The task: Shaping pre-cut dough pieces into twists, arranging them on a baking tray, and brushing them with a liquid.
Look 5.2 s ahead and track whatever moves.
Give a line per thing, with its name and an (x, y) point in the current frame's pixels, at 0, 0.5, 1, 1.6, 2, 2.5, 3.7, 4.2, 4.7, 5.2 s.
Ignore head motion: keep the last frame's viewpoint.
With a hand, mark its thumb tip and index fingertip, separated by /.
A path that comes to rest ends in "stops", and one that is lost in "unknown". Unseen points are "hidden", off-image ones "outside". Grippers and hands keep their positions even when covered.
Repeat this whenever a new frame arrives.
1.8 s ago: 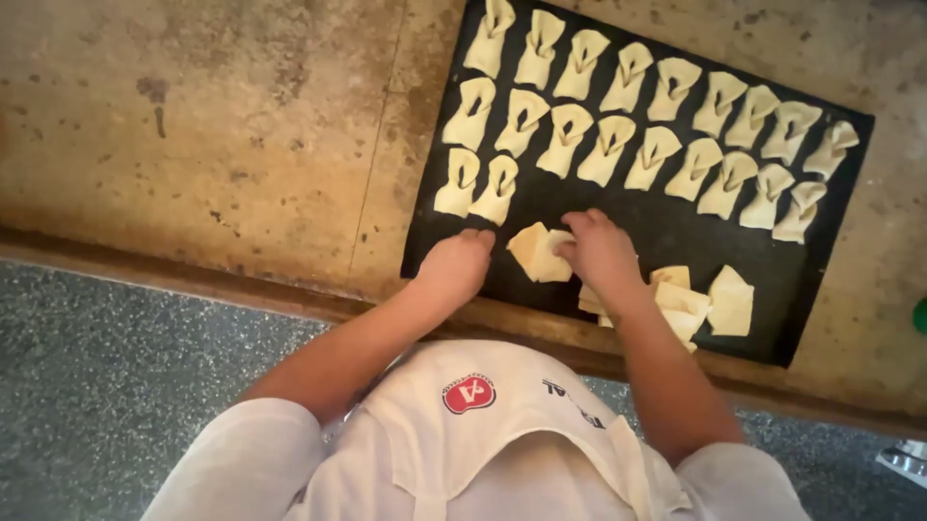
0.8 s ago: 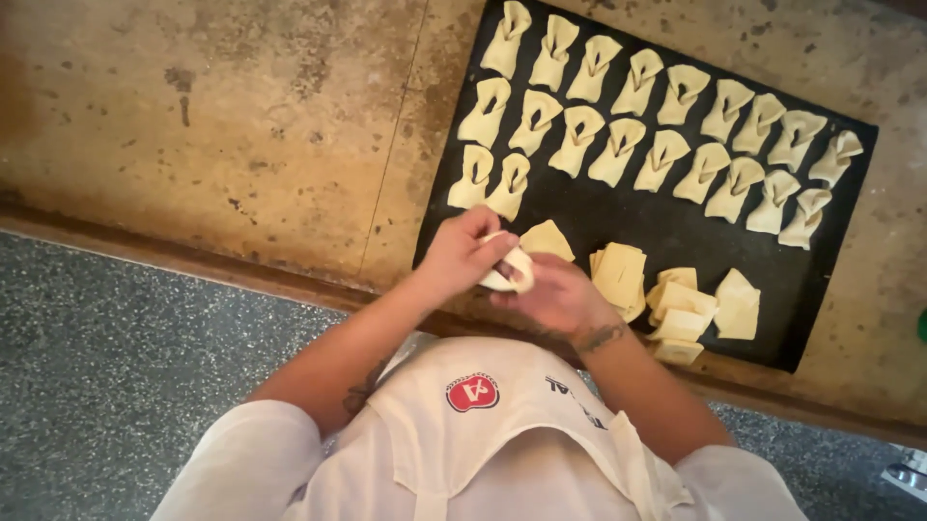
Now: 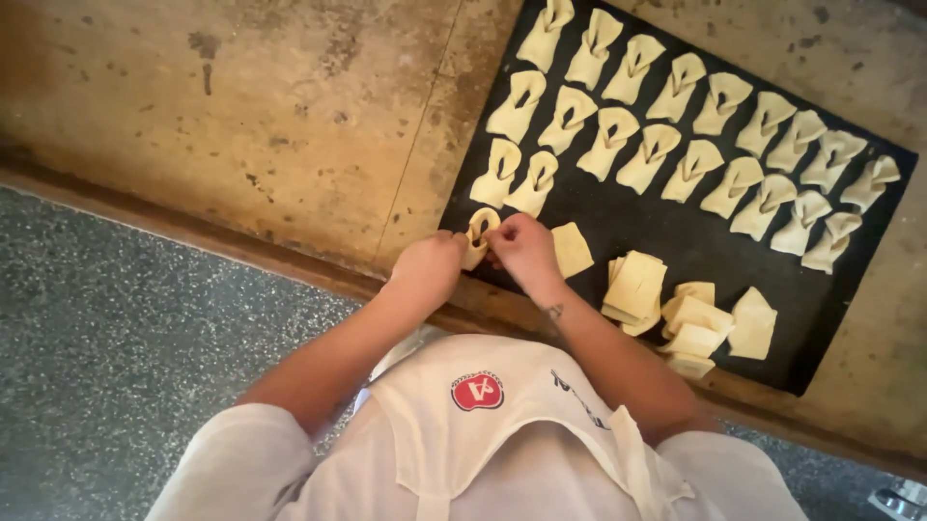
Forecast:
dough piece: (571, 249) (571, 249) (571, 249) (571, 249) (571, 249) (584, 250) (549, 268) (564, 251) (562, 246) (530, 238)
left hand: (447, 261)/(446, 257) (452, 228)/(448, 228) (474, 195)/(473, 186) (500, 211)/(505, 204) (511, 206)/(514, 210) (567, 255)/(567, 243) (560, 247)/(537, 267) (564, 245)/(544, 260) (544, 280)/(545, 280) (512, 275)/(514, 277)
right hand: (490, 234)/(493, 238) (482, 233)/(487, 225) (507, 155)/(510, 152) (542, 176)/(552, 180) (560, 177)/(563, 188) (584, 256)/(586, 243) (536, 285)/(545, 257) (567, 235)/(560, 235) (571, 224)/(573, 221) (541, 238)/(552, 231)

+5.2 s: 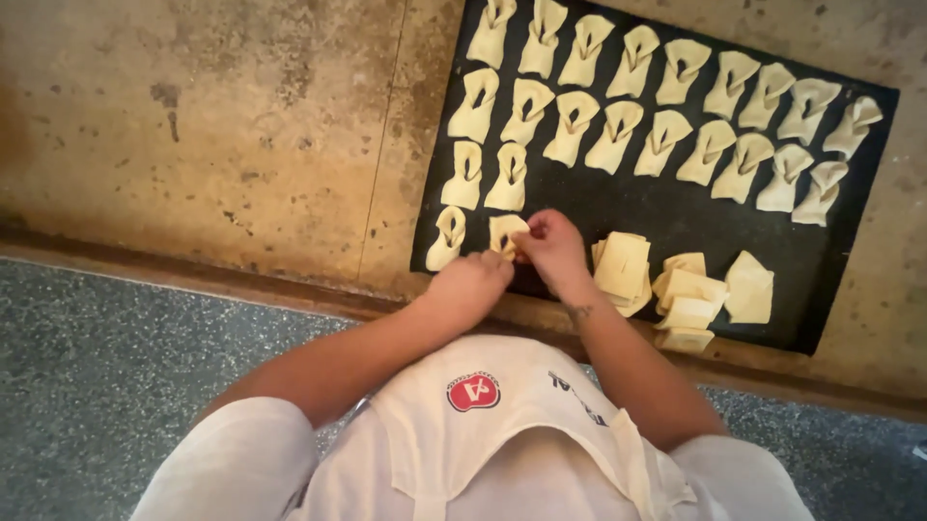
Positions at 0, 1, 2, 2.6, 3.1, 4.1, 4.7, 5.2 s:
dough piece: hidden (622, 266) (647, 257) (589, 228) (582, 255) (567, 220) (558, 200) (558, 200)
dough piece: hidden hidden hidden hidden hidden (617, 276) (620, 264) (639, 286)
left hand: (494, 274)/(496, 276) (484, 259)/(481, 245) (650, 264)/(644, 256) (609, 236)/(589, 241) (592, 233)/(571, 259) (543, 249)/(544, 250) (577, 258)/(578, 255) (627, 280)/(624, 269)
right hand: (517, 234)/(528, 225) (505, 266)/(515, 236) (657, 238)/(669, 219) (586, 243)/(573, 228) (581, 272)/(576, 245) (569, 203)/(588, 191) (629, 249)/(630, 229) (655, 253)/(662, 240)

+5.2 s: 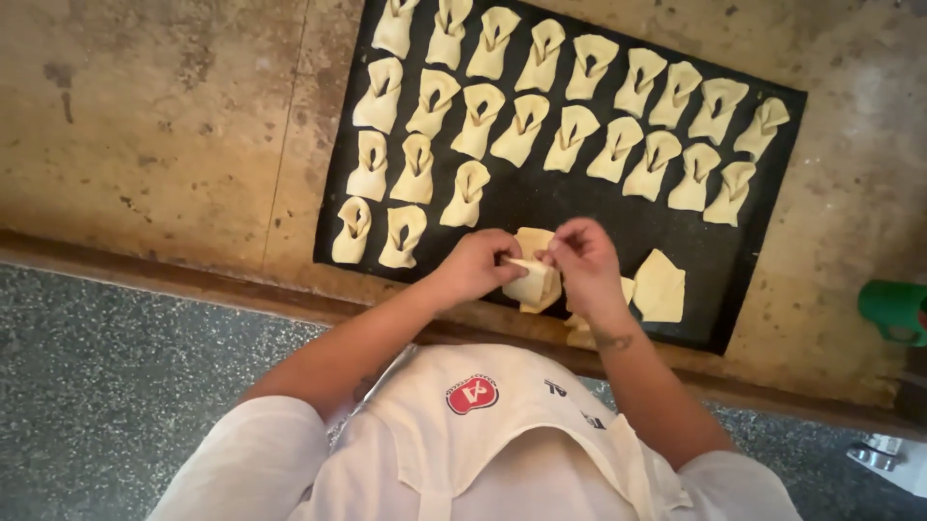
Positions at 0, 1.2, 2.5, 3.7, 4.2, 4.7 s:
dough piece: (530, 278) (500, 229) (500, 197) stops
dough piece: hidden hidden (530, 262) (575, 280) (565, 212) (552, 207)
left hand: (523, 272)/(519, 261) (497, 221)/(504, 230) (483, 233)/(482, 231) (585, 252)/(582, 255) (568, 238)/(540, 221) (528, 244)/(530, 245)
right hand: (549, 245)/(556, 233) (503, 243)/(518, 208) (507, 193)/(518, 195) (573, 301)/(577, 288) (583, 194)/(592, 185) (571, 193)/(585, 187)

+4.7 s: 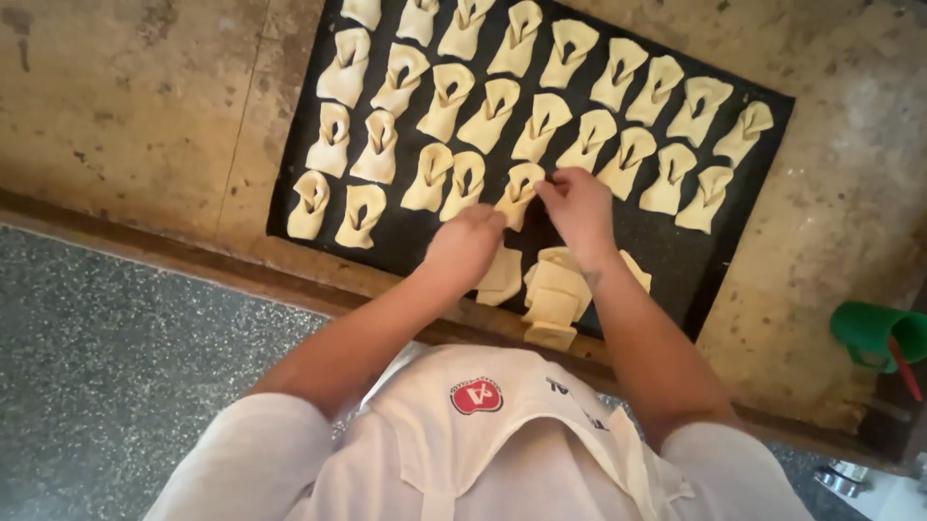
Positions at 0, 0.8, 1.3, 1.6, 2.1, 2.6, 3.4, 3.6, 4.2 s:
dough piece: hidden hidden (498, 290) (498, 290) (501, 264) (504, 276) (443, 264) (443, 260) (423, 306)
left hand: (492, 232)/(494, 233) (444, 218)/(450, 215) (478, 256)/(486, 254) (497, 255)/(504, 256) (491, 261)/(507, 256) (492, 271)/(497, 265) (442, 288)/(447, 261) (440, 273)/(437, 268) (428, 272)/(425, 272)
right hand: (538, 182)/(555, 177) (471, 173)/(491, 169) (522, 233)/(536, 218) (517, 262)/(524, 251) (581, 281)/(584, 263) (586, 287)/(596, 258) (463, 274)/(465, 249) (462, 247)/(474, 215) (457, 309)/(418, 305)

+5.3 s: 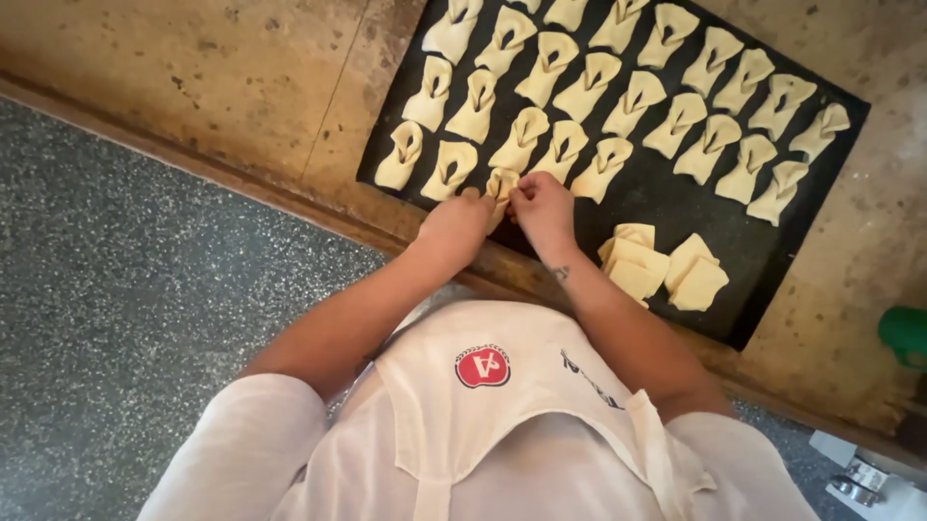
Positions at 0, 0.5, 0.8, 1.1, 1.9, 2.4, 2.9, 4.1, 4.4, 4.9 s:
dough piece: hidden hidden hidden hidden hidden hidden hidden (678, 279) (670, 270) (657, 246)
small stack of flat dough pieces: (695, 272) (695, 272) (695, 272) (695, 272) (690, 272) (772, 292) (813, 298) (813, 298) hidden hidden
stack of flat dough pieces: (633, 263) (633, 263) (633, 263) (633, 263) (633, 263) (665, 272) (663, 272) (770, 289) stops
left hand: (471, 222)/(475, 218) (484, 180)/(488, 174) (490, 166)/(494, 161) (499, 178)/(511, 172) (625, 265)/(621, 226) (654, 266)/(629, 231) (657, 313)/(619, 282) (686, 289)/(680, 269) (677, 296)/(659, 282) (666, 248)/(669, 247)
right hand: (514, 191)/(519, 187) (538, 137)/(550, 131) (529, 114)/(537, 110) (609, 131)/(616, 128) (709, 270)/(723, 254) (769, 301)/(782, 280) (704, 284)/(723, 261) (699, 284)/(707, 272) (695, 256)/(703, 233) (656, 261)/(654, 249)

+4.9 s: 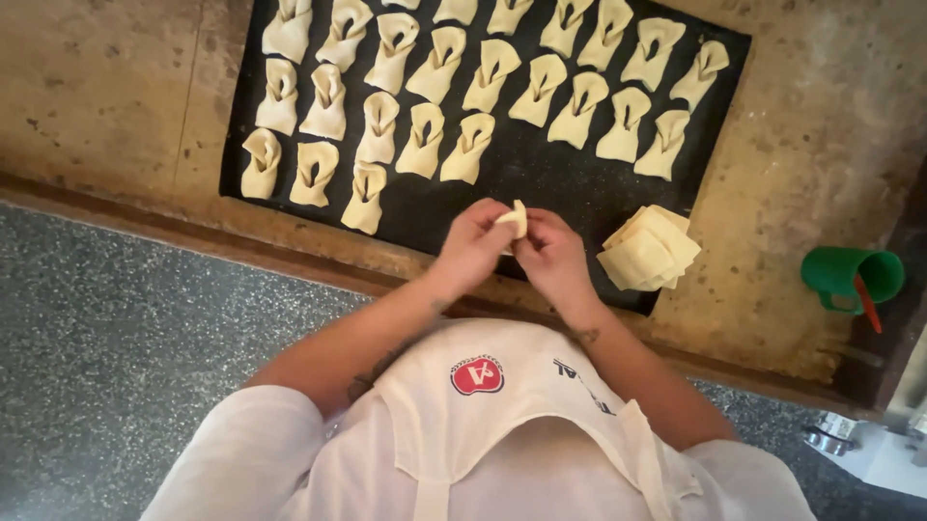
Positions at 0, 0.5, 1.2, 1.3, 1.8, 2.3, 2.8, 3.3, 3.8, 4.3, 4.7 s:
dough piece: (514, 221) (512, 259) (516, 206) (518, 202) (521, 161) stops
dough piece: hidden hidden hidden hidden hidden (648, 247) (655, 255) (528, 219) (489, 255) (470, 255) (484, 233)
left hand: (513, 223)/(517, 221) (521, 236)/(508, 242) (483, 253)/(486, 218) (485, 232)/(490, 216) (498, 189)/(501, 191) (505, 231)/(505, 235) (556, 271)/(561, 248) (532, 226)/(532, 234) (492, 223)/(495, 224) (480, 237)/(467, 248) (448, 258)/(456, 240)
right hand: (514, 236)/(511, 225) (501, 289)/(508, 276) (519, 182)/(527, 177) (523, 179)/(532, 173) (529, 141)/(542, 144) (650, 261)/(686, 241) (640, 278)/(649, 273) (531, 233)/(540, 220) (487, 297)/(480, 274) (481, 245)/(483, 237) (499, 224)/(517, 221)

